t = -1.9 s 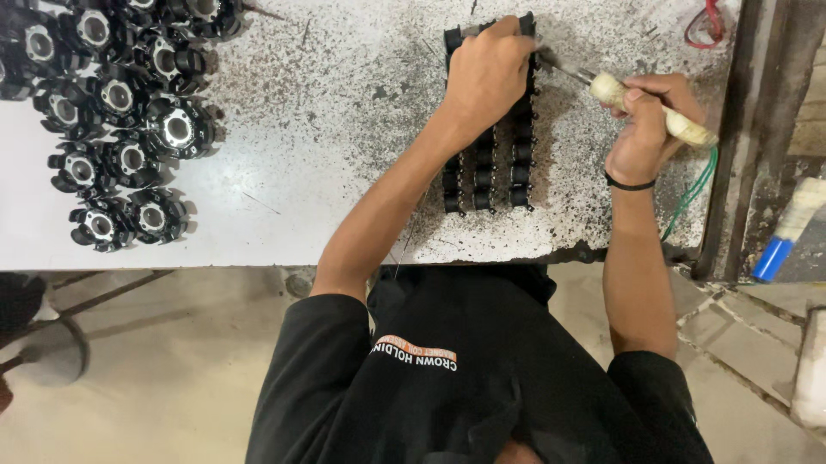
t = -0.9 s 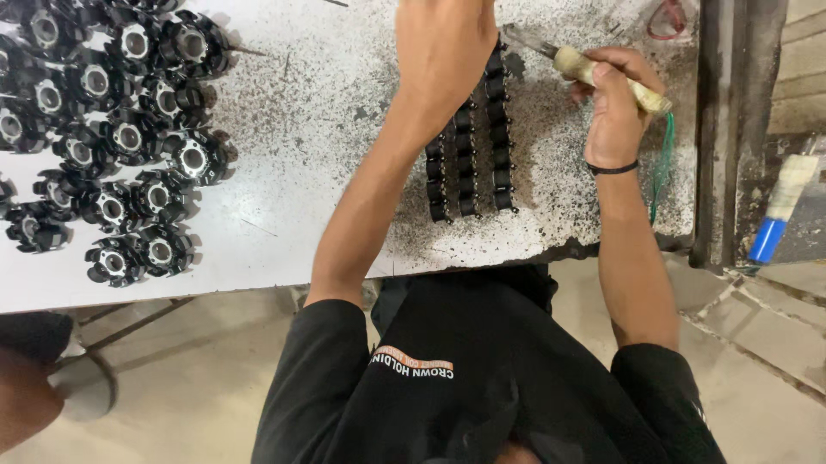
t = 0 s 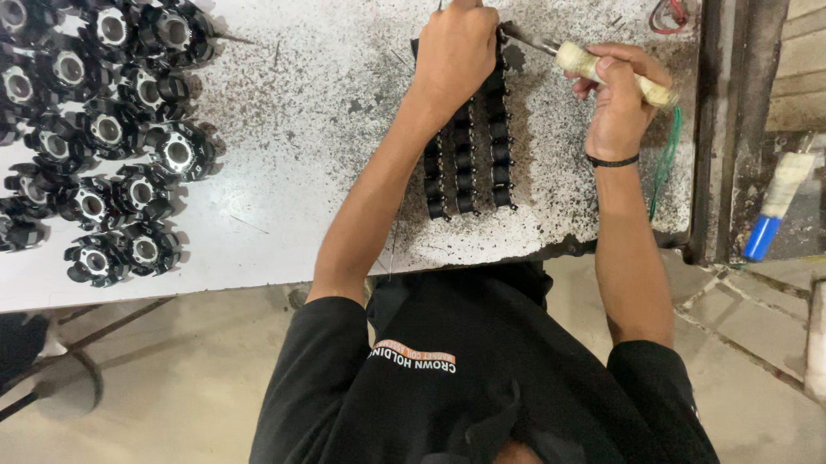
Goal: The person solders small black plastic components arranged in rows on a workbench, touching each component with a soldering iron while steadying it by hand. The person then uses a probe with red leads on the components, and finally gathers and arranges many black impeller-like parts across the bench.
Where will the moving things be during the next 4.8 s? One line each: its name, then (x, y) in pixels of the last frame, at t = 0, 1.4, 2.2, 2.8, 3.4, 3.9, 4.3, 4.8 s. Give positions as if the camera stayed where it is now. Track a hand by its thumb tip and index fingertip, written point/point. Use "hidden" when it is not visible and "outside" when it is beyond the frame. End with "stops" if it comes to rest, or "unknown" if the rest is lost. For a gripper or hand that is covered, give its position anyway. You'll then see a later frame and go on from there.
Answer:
soldering iron with cream taped handle: (591, 66) (612, 64) (825, 202) stops
thin solder wire: hidden outside (328, 158) (241, 249) (256, 204) (249, 203) (249, 192) (250, 202)
left hand: (486, 28)/(485, 34) outside (210, 187)/(216, 176) (249, 268)/(247, 269) (243, 252)/(264, 240) (189, 205)/(213, 198) (177, 200)/(201, 192) (223, 222)/(240, 207)
right hand: (611, 62)/(600, 55) (639, 61)/(630, 52) outside/(809, 171) (290, 153)/(299, 153) (705, 34)/(696, 3) outside outside outside

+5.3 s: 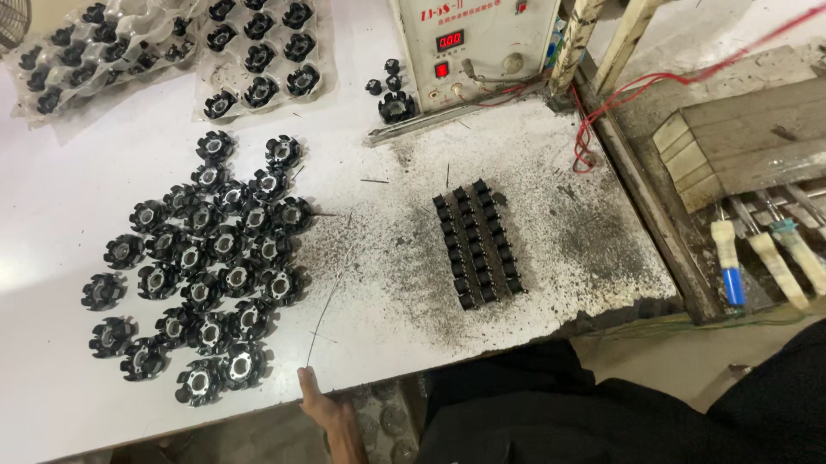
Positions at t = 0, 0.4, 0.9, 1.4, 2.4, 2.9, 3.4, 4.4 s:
thin solder wire: (320, 321) (319, 324) (318, 326) (300, 331) stops
white twin test probe with red leads: hidden hidden (595, 261) (593, 256) (566, 276) (564, 273) (558, 258) (555, 243)
left hand: (301, 371)/(311, 359) (297, 365)/(308, 351) (298, 367)/(307, 352) (283, 381)/(297, 351) (345, 353)/(334, 346) (346, 349)/(340, 343) stops

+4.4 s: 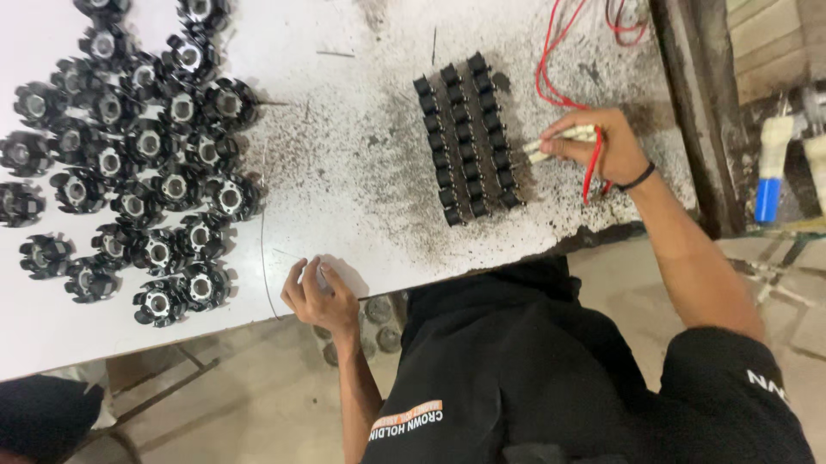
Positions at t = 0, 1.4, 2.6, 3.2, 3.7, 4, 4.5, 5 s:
white twin test probe with red leads: (560, 139) (557, 98) (544, 78) (538, 56) (531, 47) (534, 36) (523, 49) (500, 49)
right hand: (547, 149)/(544, 138) (545, 109)/(549, 98) (533, 87)/(529, 77) (525, 67)/(525, 55) (537, 42)/(552, 44) (520, 47)/(521, 35) (529, 54)/(531, 44) (490, 60)/(491, 48)

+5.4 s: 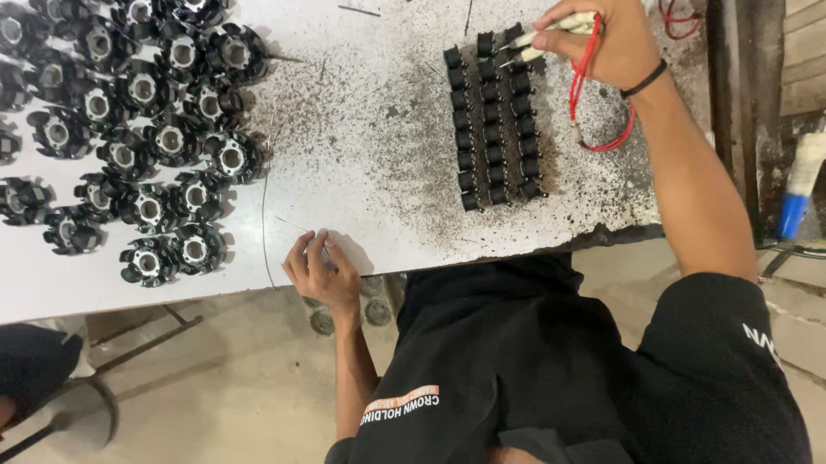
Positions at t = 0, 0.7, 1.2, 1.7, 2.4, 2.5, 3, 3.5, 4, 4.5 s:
white twin test probe with red leads: (550, 34) (539, 43) (543, 67) (546, 71) (544, 93) (542, 92) (554, 113) (546, 110) (544, 90) (561, 114)
left hand: (326, 240)/(323, 234) (325, 236)/(325, 231) (328, 239)/(323, 238) (325, 241)/(324, 240) (331, 251)/(332, 248) (331, 251)/(330, 248) (330, 255)/(329, 255) (328, 249)/(325, 249) (329, 246)/(328, 241) (330, 253)/(330, 249)
right hand: (539, 42)/(542, 28) (524, 56)/(525, 41) (531, 76)/(530, 64) (533, 76)/(533, 64) (531, 100)/(532, 89) (530, 100)/(530, 88) (540, 122)/(543, 109) (534, 120)/(535, 108) (531, 98)/(531, 87) (545, 124)/(548, 108)

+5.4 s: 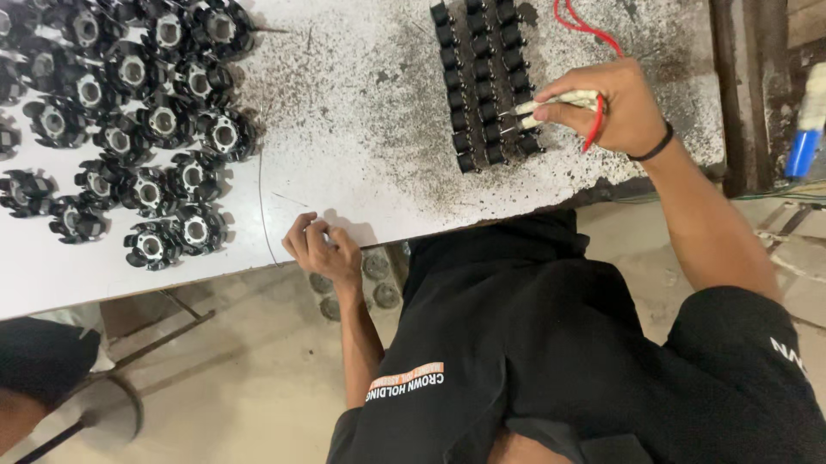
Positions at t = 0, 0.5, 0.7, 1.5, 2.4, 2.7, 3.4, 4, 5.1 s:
white twin test probe with red leads: (555, 106) (544, 116) (544, 116) (546, 139) (519, 145) (516, 142) (532, 127) (514, 126) (533, 87)
left hand: (328, 228)/(326, 225) (328, 217)/(324, 216) stops
right hand: (541, 115)/(542, 100) (532, 129)/(533, 115) (532, 125)/(532, 111) (537, 152)/(536, 138) (509, 159)/(508, 144) (505, 156)/(503, 141) (519, 137)/(521, 123) (502, 135)/(502, 122) (518, 93)/(520, 79)

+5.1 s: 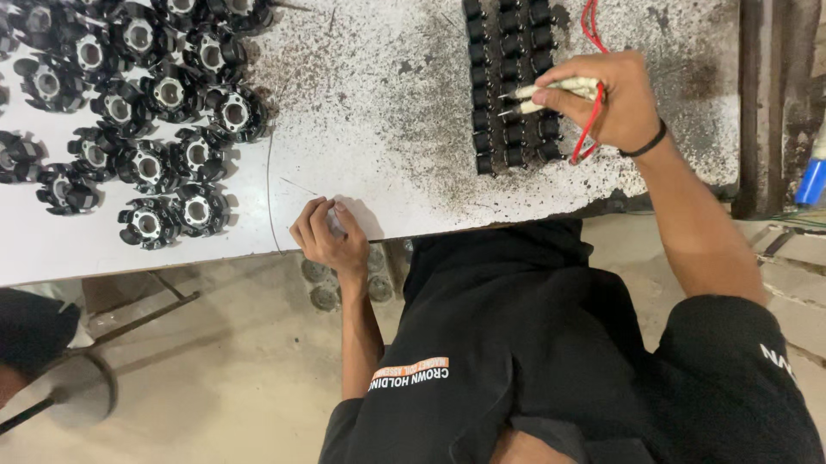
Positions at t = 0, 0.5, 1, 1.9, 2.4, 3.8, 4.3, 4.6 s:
white twin test probe with red leads: (555, 92) (536, 87) (535, 61) (532, 35) (545, 19) outside (541, 8) (526, 7)
right hand: (540, 97)/(543, 82) (521, 93)/(525, 81) (521, 68)/(523, 55) (517, 42)/(519, 31) (532, 31)/(536, 18) outside (529, 22)/(533, 10) (512, 17)/(513, 4)

